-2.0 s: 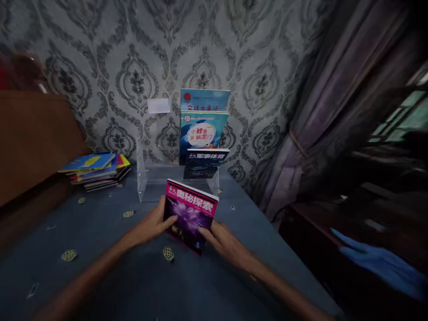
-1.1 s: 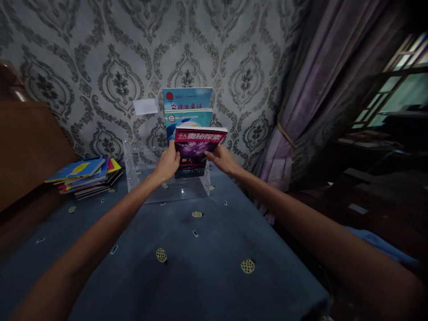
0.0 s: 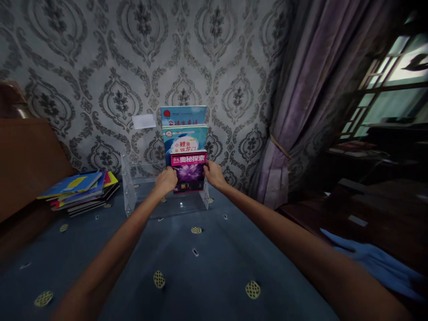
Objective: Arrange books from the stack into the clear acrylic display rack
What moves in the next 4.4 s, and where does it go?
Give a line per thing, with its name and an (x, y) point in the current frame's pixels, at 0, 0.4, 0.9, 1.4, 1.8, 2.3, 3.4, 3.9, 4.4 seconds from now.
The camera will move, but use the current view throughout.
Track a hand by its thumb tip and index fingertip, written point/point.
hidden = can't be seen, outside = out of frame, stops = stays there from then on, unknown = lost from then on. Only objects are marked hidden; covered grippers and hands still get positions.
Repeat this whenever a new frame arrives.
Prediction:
blue book with yellow heart: (72, 184) (72, 184) (72, 184) (72, 184) (72, 184) (72, 184) (68, 184) (73, 183) (57, 203)
left hand: (174, 171)/(171, 173) (174, 171)/(172, 173) (174, 170)/(173, 176) (174, 171)/(173, 176) (174, 172)/(173, 176) (175, 173)/(173, 177) (86, 193)/(80, 188) (87, 188)/(81, 190) (64, 219)/(64, 203)
right hand: (205, 166)/(201, 168) (205, 167)/(201, 170) (206, 168)/(202, 172) (205, 168)/(201, 172) (205, 170)/(201, 173) (207, 172)/(202, 177) (196, 236)/(195, 236) (194, 236)/(193, 241) (194, 236)/(193, 240)

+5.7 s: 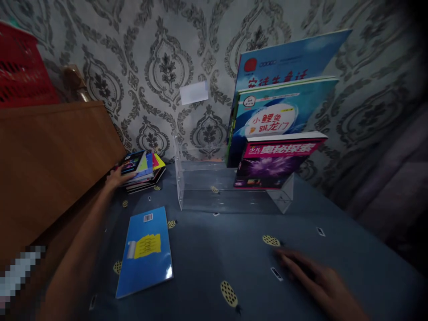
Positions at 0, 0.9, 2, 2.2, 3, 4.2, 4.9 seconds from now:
blue book with yellow heart: (146, 248) (146, 248) (241, 268) (244, 272) (244, 275) (228, 260) (234, 265)
right hand: (282, 258)/(276, 260) (280, 258)/(271, 253) (285, 258)/(272, 252) (245, 251)/(234, 243) (238, 234)/(231, 219) (251, 230)/(236, 218) (272, 264)/(253, 254)

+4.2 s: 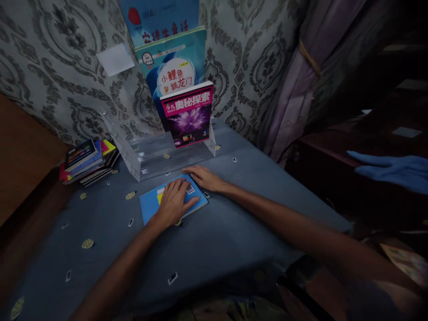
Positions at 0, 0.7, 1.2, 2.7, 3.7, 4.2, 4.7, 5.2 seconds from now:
blue book with yellow heart: (172, 199) (173, 199) (170, 201) (182, 206) (183, 203) stops
left hand: (198, 196)/(192, 185) (188, 190)/(192, 187) (203, 209)/(196, 191) (174, 188)/(171, 188) (187, 183)/(192, 174) (189, 193)/(199, 188) (198, 230)/(211, 226) (158, 187)/(172, 189)
right hand: (190, 175)/(181, 171) (199, 189)/(189, 188) (206, 205)/(199, 200) (202, 181)/(195, 180) (197, 177)/(188, 163) (197, 179)/(186, 170) (195, 180)/(185, 173) (164, 258)/(155, 235)

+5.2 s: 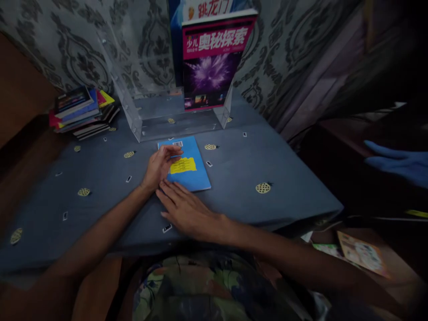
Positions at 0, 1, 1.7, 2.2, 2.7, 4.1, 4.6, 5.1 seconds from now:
blue book with yellow heart: (183, 165) (182, 167) (178, 172) (171, 168) (172, 169) (172, 170) (183, 159) (182, 158)
left hand: (164, 142)/(177, 150) (187, 165)/(187, 159) (185, 164)/(188, 157) (206, 174)/(198, 154) (201, 170)/(195, 155) (198, 164)/(193, 153) (197, 181)/(197, 157) (200, 182)/(200, 163)
right hand: (162, 212)/(155, 191) (194, 158)/(186, 155) (205, 145)/(198, 142) (203, 145)/(206, 158) (207, 140)/(208, 149) (204, 158)/(201, 146) (195, 133)/(194, 130) (199, 144)/(192, 142)

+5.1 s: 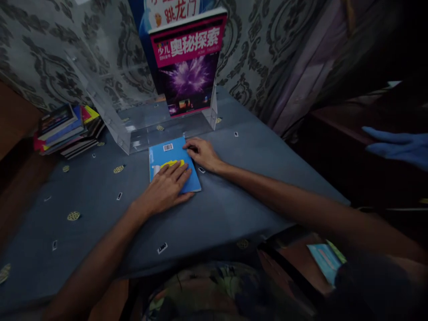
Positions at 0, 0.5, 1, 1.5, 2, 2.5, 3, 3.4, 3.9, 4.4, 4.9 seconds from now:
blue book with yellow heart: (173, 168) (174, 167) (174, 167) (173, 168) (174, 172) (187, 231) (175, 193) (180, 156) (178, 173) (178, 172) (177, 169)
left hand: (193, 192)/(191, 171) (192, 187)/(191, 171) (191, 187)/(191, 172) (192, 191)/(191, 171) (172, 172)/(166, 156) (182, 227)/(182, 194) (142, 181)/(166, 179) (160, 164)/(159, 157) (161, 172)/(158, 161) (159, 165)/(159, 157) (158, 160)/(159, 152)
right hand: (189, 151)/(182, 149) (194, 167)/(189, 168) (192, 182)/(184, 160) (195, 194)/(183, 162) (198, 207)/(184, 168) (218, 245)/(203, 239) (213, 191)/(204, 185) (196, 155)/(198, 156) (182, 162)/(192, 164) (185, 162)/(182, 159) (186, 156)/(187, 152)

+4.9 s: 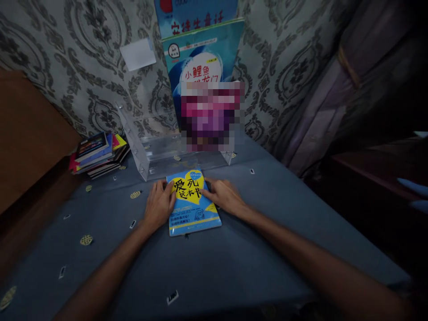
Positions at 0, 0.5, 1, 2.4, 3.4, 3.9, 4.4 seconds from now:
left hand: (173, 190)/(174, 182) (180, 189)/(180, 179) (198, 181)/(202, 172) (199, 187)/(200, 183) (213, 221)/(214, 211) (213, 224)/(214, 212) (211, 211)/(211, 199)
right hand: (201, 190)/(201, 184) (202, 187)/(200, 177) (203, 188)/(199, 173) (220, 221)/(219, 225) (226, 216)/(215, 212) (223, 218)/(215, 218) (222, 220)/(218, 227)

